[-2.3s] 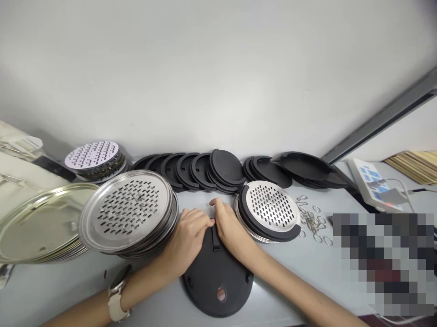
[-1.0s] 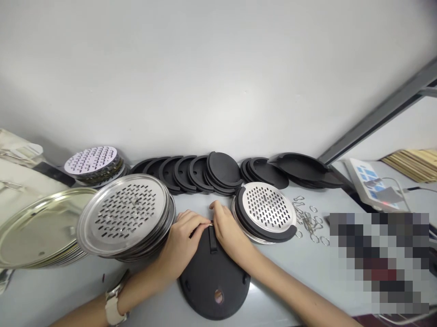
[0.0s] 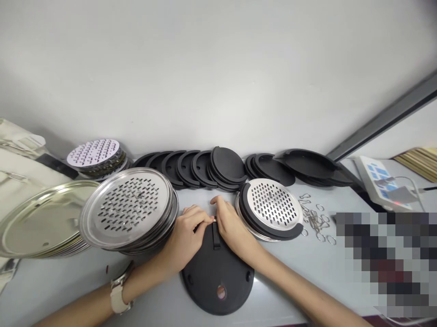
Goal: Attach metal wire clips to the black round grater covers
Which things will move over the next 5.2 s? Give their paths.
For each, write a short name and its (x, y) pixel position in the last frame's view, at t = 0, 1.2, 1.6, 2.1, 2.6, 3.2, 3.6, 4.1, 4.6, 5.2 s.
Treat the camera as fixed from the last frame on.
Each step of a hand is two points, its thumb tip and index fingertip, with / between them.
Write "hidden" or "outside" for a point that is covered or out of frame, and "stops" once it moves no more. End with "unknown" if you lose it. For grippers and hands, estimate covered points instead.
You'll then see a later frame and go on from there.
left hand: (208, 218)/(211, 229) (210, 220)/(214, 228) (207, 218)/(215, 218) (208, 220)/(213, 227) (207, 219)/(212, 228) (207, 219)/(212, 229) (206, 219)/(211, 229) (208, 220)/(212, 229) (209, 221)/(214, 225) (209, 220)/(213, 224)
right hand: (221, 214)/(211, 209) (222, 212)/(213, 208) (223, 212)/(213, 208) (220, 206)/(215, 211) (217, 205)/(215, 213) (221, 206)/(214, 211) (219, 206)/(215, 212) (220, 206)/(215, 210) (220, 207)/(214, 211) (223, 212)/(215, 211)

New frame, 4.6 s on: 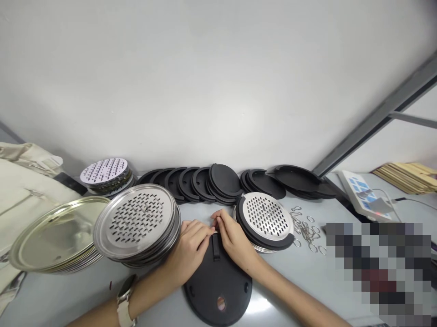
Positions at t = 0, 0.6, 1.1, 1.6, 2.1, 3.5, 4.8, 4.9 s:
black round grater cover: (218, 278) (219, 279) (218, 278) (217, 278) (217, 280) (215, 292) (206, 299) (206, 299)
metal wire clip: (215, 230) (216, 230) (217, 230) (217, 229) (211, 227) (220, 234) (224, 251) (224, 252)
left hand: (209, 233)/(214, 237) (210, 232)/(213, 236) (209, 231)/(214, 237) (211, 232)/(216, 238) (207, 231)/(211, 235) (213, 239)/(219, 240) (208, 254)/(220, 258) (207, 254)/(220, 258)
right hand: (219, 219)/(214, 223) (222, 225)/(215, 224) (224, 224)/(215, 222) (221, 221)/(215, 222) (216, 228)/(210, 224) (225, 235)/(222, 229) (229, 256)/(228, 256) (229, 256)/(227, 255)

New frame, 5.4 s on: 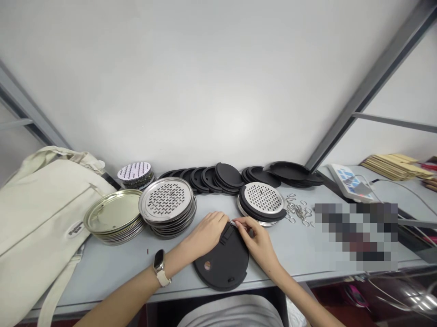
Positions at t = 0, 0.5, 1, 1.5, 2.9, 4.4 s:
black round grater cover: (221, 257) (222, 256) (222, 256) (222, 255) (214, 262) (212, 263)
metal wire clip: (232, 222) (231, 221) (231, 221) (233, 222) (233, 233) (233, 241)
left hand: (220, 225)/(228, 229) (222, 224)/(226, 229) (223, 223)/(228, 227) (229, 228)/(232, 229) (227, 227)/(227, 233) (223, 229)/(229, 231)
right hand: (238, 223)/(233, 224) (236, 224)/(230, 223) (236, 224)/(231, 225) (237, 225)/(232, 226) (235, 227)/(233, 231) (232, 234)/(236, 241)

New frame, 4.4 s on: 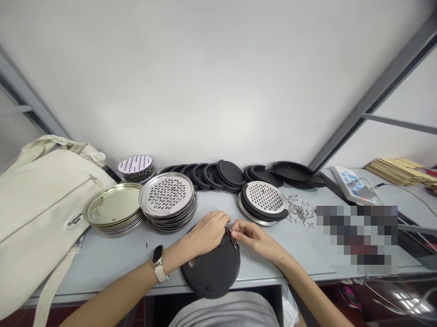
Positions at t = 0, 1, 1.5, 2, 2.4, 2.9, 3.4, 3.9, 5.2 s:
left hand: (223, 226)/(229, 228) (223, 226)/(229, 228) (223, 225)/(229, 229) (223, 225)/(229, 229) (224, 226)/(229, 229) (224, 225)/(230, 229) (227, 225)/(233, 228) (230, 231)/(234, 233) (219, 219)/(224, 223)
right hand: (233, 232)/(236, 239) (233, 231)/(238, 239) (233, 232)/(239, 239) (232, 232)/(239, 238) (231, 231)/(238, 238) (232, 231)/(239, 238) (233, 231)/(238, 240) (234, 232)/(239, 240) (235, 235)/(243, 247)

